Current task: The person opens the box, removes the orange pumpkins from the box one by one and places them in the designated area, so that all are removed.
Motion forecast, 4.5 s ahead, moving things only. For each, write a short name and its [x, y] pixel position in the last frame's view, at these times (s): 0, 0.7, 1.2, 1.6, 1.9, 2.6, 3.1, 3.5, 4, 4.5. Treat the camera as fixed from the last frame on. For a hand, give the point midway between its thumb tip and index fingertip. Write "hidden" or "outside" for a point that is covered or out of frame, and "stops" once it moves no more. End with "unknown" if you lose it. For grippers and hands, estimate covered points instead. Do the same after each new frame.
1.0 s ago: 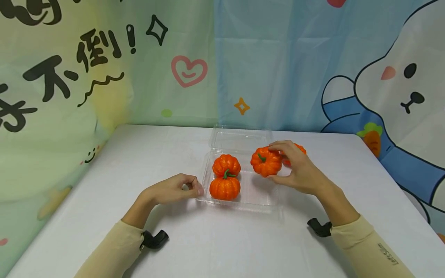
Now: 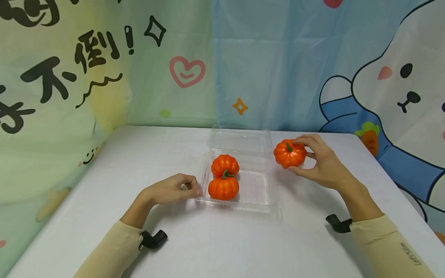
small orange pumpkin: [289, 154] [306, 150] [319, 147] [322, 150] [323, 152] [321, 157] [322, 160] stops
right hand: [295, 157] [311, 150] [323, 146] [327, 149] [328, 150] [327, 155] [327, 158] [327, 157] [324, 153] [316, 147]

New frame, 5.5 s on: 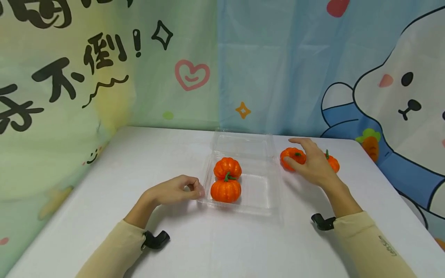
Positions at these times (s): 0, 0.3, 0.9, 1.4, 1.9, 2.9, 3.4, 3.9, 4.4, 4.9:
small orange pumpkin: [227, 168] [227, 168] [227, 168] [227, 168] [227, 168] [234, 170] [239, 167] [244, 164] [253, 160] [267, 159]
right hand: [291, 150] [281, 149] [264, 155] [252, 159] [243, 164] [240, 171] [244, 169] [249, 166] [258, 162] [272, 161]

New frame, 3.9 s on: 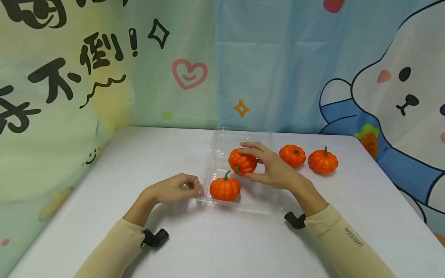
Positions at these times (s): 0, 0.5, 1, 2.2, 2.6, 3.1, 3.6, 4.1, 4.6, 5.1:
small orange pumpkin: [243, 161] [252, 157] [267, 156] [298, 156] [312, 154] [328, 154] [342, 150] [359, 153] [358, 161] [354, 167]
right hand: [247, 163] [257, 160] [271, 158] [304, 157] [318, 155] [332, 155] [349, 149] [367, 151] [366, 157] [364, 162]

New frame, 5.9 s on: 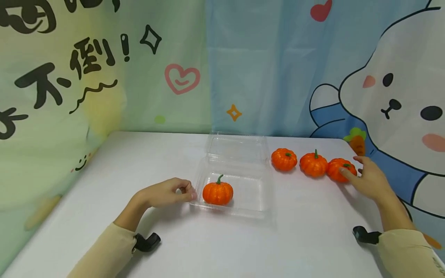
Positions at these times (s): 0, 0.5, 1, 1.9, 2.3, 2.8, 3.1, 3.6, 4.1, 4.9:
right hand: [351, 163] [340, 152] [323, 152] [295, 154] [280, 158] [269, 158] [263, 161] [253, 167] [243, 174] [235, 181]

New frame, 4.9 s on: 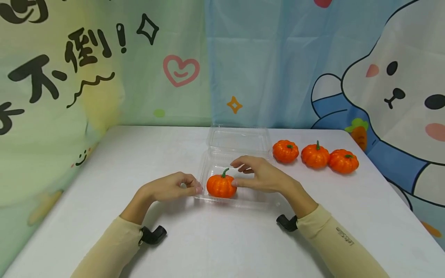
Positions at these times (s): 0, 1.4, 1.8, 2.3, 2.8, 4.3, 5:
small orange pumpkin: [222, 186] [231, 175] [245, 168] [264, 161] [280, 155] [353, 146] [375, 150]
right hand: [237, 174] [235, 175] [248, 169] [266, 161] [282, 156] [358, 145] [382, 147]

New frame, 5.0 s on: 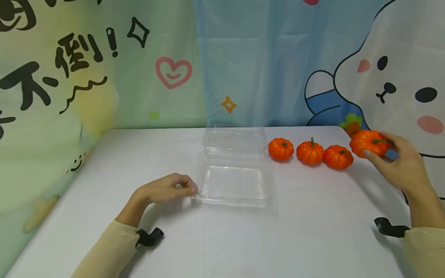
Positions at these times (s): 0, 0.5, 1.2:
small orange pumpkin: [369, 144] [374, 152] [368, 163]
right hand: [375, 142] [382, 149] [376, 158]

